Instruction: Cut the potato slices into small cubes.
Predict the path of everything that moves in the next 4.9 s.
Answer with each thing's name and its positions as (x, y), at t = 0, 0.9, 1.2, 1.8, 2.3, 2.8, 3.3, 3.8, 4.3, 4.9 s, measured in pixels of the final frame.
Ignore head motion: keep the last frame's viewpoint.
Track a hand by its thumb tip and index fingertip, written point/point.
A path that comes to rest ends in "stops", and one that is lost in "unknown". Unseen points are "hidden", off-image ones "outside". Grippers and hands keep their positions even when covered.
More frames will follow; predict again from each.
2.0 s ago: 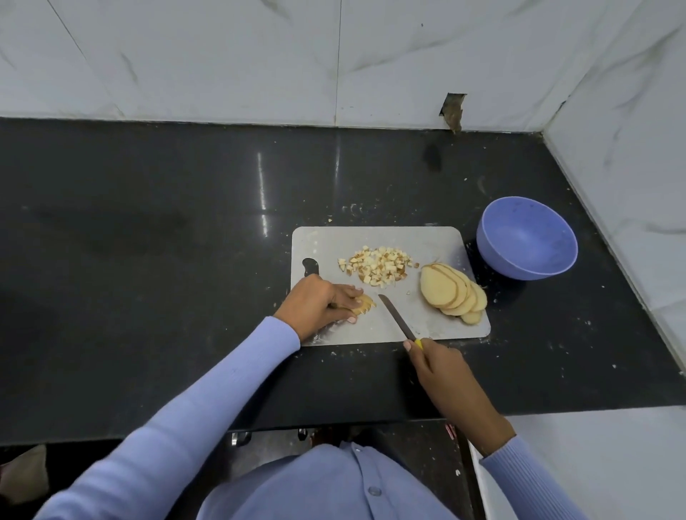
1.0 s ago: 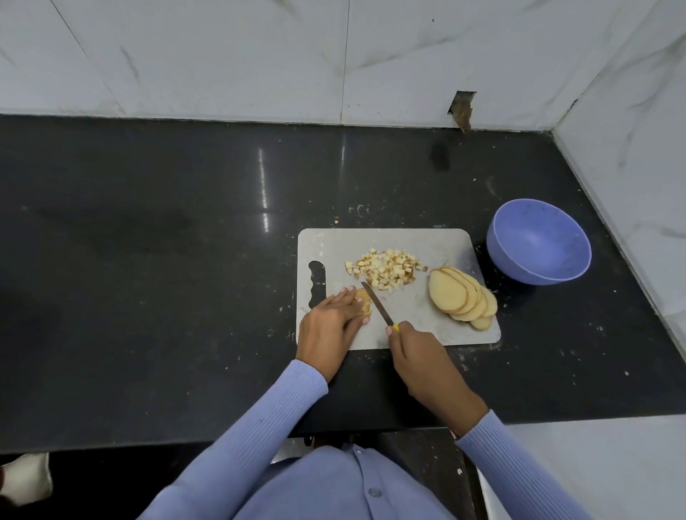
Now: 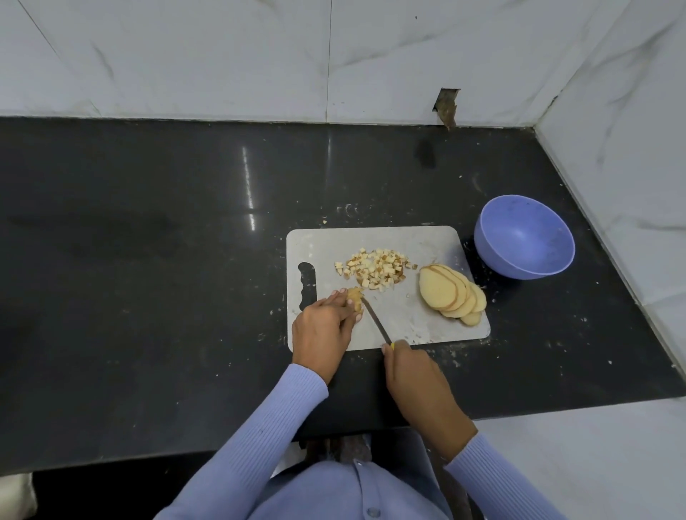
knife with yellow handle: (387, 339) (373, 323) (389, 349) (370, 325) (380, 347) (387, 336) (378, 328) (382, 338) (368, 329) (382, 358)
right hand: (384, 340)/(393, 359) (367, 322)/(378, 331) (388, 350)/(398, 361) (365, 319)/(374, 331) (376, 346)/(385, 354) (385, 332)/(393, 348) (375, 325)/(383, 340) (382, 335)/(392, 354) (364, 323)/(374, 335) (378, 360)/(388, 366)

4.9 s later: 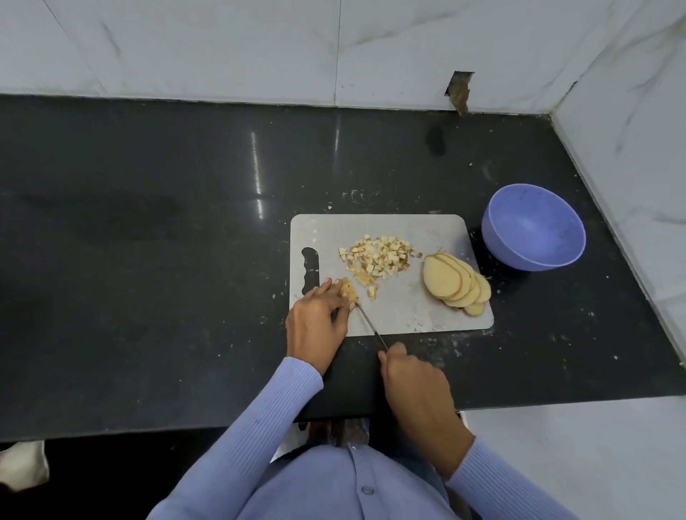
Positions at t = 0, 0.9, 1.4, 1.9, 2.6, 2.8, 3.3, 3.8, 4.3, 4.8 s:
knife with yellow handle: (383, 344) (380, 310) (367, 312) (384, 342) (365, 312) (364, 313) (379, 338) (371, 314) (378, 308) (380, 303)
right hand: (378, 346)/(389, 352) (378, 305)/(388, 320) (363, 305)/(372, 317) (381, 344)/(392, 358) (364, 308)/(373, 317) (359, 310)/(369, 316) (376, 342)/(385, 347) (368, 311)/(377, 319) (375, 305)/(385, 313) (376, 300)/(387, 308)

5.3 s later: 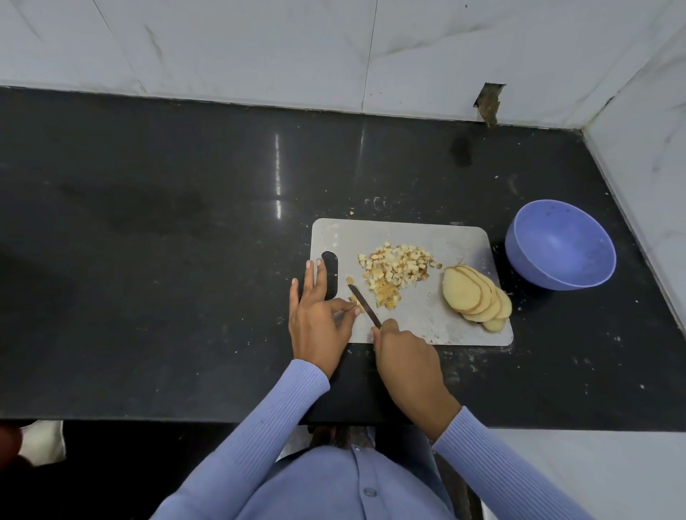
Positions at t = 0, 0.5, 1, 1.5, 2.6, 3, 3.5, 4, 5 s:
knife with yellow handle: (377, 324) (386, 343) (424, 333) (412, 282) (418, 263) (408, 256) (444, 219) (450, 218) (539, 264)
bunch of potato strips: (356, 305) (357, 299) (358, 301) (390, 294) hidden hidden hidden hidden hidden
left hand: (357, 307)/(354, 307) (354, 306)/(354, 314) (357, 317)/(352, 272) (372, 290)/(382, 282) (382, 274)/(390, 251) (373, 267)/(388, 254) (383, 263)/(398, 251) (390, 255)/(402, 242) (479, 308)/(472, 267)
right hand: (372, 320)/(382, 326) (383, 347)/(392, 352) (416, 335)/(432, 358) (386, 305)/(412, 297) (402, 277)/(414, 275) (397, 273)/(405, 266) (415, 241)/(428, 241) (424, 242)/(432, 237) (504, 282)/(511, 282)

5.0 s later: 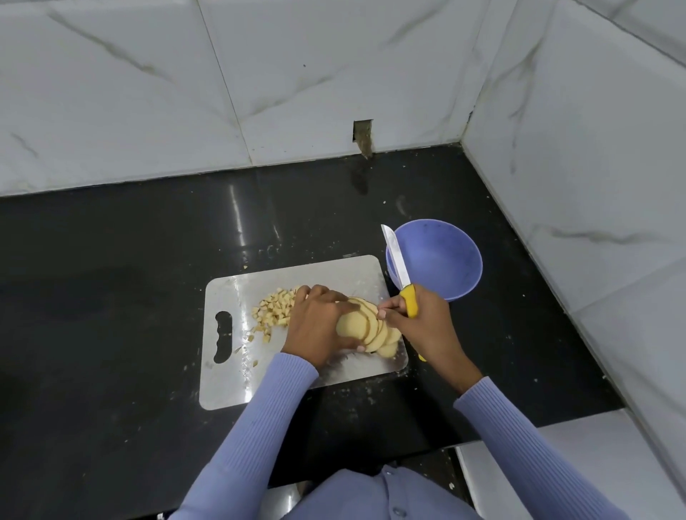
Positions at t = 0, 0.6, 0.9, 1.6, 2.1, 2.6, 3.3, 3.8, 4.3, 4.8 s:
knife with yellow handle: (406, 286) (379, 295) (309, 339) (280, 375) (281, 379) (276, 385) (297, 409) (296, 407) (267, 381) (295, 413)
small stack of potato slices: (353, 324) (315, 332) (208, 380) (181, 411) (218, 391) (224, 383) (225, 381) (212, 388) (220, 382) (224, 379)
left hand: (368, 338)/(360, 298) (330, 351)/(318, 313) (246, 395)/(228, 354) (232, 416)/(218, 374) (257, 400)/(256, 374) (259, 393)/(258, 374) (263, 394)/(262, 380) (257, 386)/(260, 363) (255, 388)/(261, 372) (256, 386)/(260, 372)
right hand: (380, 310)/(384, 309) (362, 313)/(367, 311) (309, 342)/(319, 347) (288, 392)/(300, 397) (277, 382)/(289, 390) (271, 391)/(286, 394) (292, 418)/(307, 428) (291, 413)/(304, 428) (267, 388)/(275, 398) (291, 420)/(307, 432)

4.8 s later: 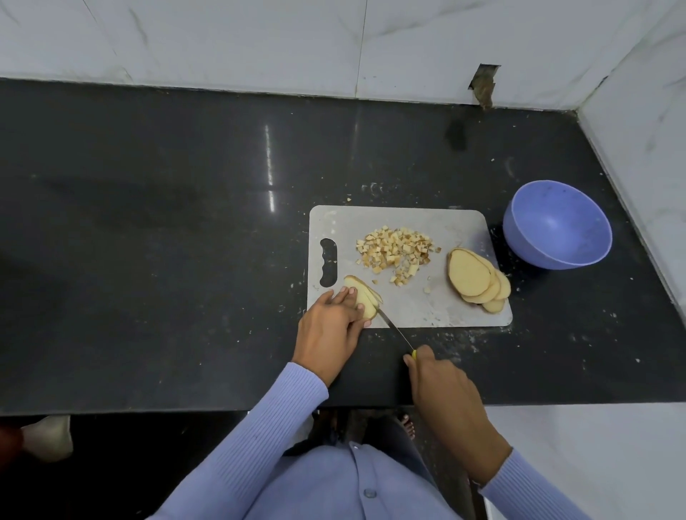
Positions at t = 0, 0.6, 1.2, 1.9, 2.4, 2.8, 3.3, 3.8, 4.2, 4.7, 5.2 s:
knife with yellow handle: (408, 345) (390, 325) (402, 355) (409, 351) (375, 313) (404, 357) (397, 336) (373, 314) (386, 337) (402, 353) (385, 331)
left hand: (364, 315)/(364, 303) (364, 320)/(362, 308) (359, 320)/(361, 313) (358, 320)/(356, 317) (353, 323)/(354, 319) (357, 326)/(355, 321) (351, 322)/(352, 322) (350, 330)/(348, 325) (351, 329)/(341, 315) (350, 326)/(341, 312) (351, 318)/(347, 322)
right hand: (406, 351)/(418, 365) (386, 324)/(397, 340) (399, 358)/(408, 371) (405, 351)/(416, 370) (373, 315)/(379, 321) (401, 360)/(411, 373) (394, 335)/(403, 351) (371, 315)/(378, 320) (385, 340)/(393, 347) (401, 356)/(410, 369) (385, 331)/(394, 345)

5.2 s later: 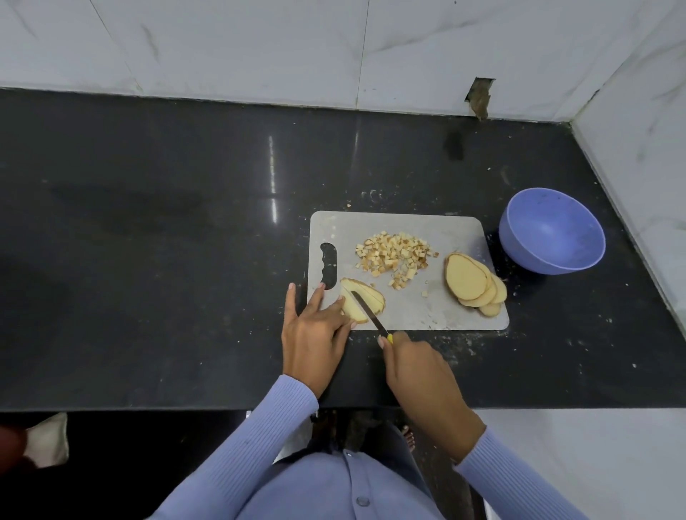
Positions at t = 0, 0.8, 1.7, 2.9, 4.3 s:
knife with yellow handle: (383, 331) (373, 323) (395, 338) (399, 348) (411, 310)
left hand: (349, 320)/(345, 323) (348, 316)/(338, 316) (349, 315)/(345, 314) (349, 306)/(346, 316) (359, 312)/(362, 293)
right hand: (382, 331)/(391, 345) (371, 326)/(381, 333) (392, 338)/(403, 355) (399, 353)/(411, 360) (407, 311)/(421, 327)

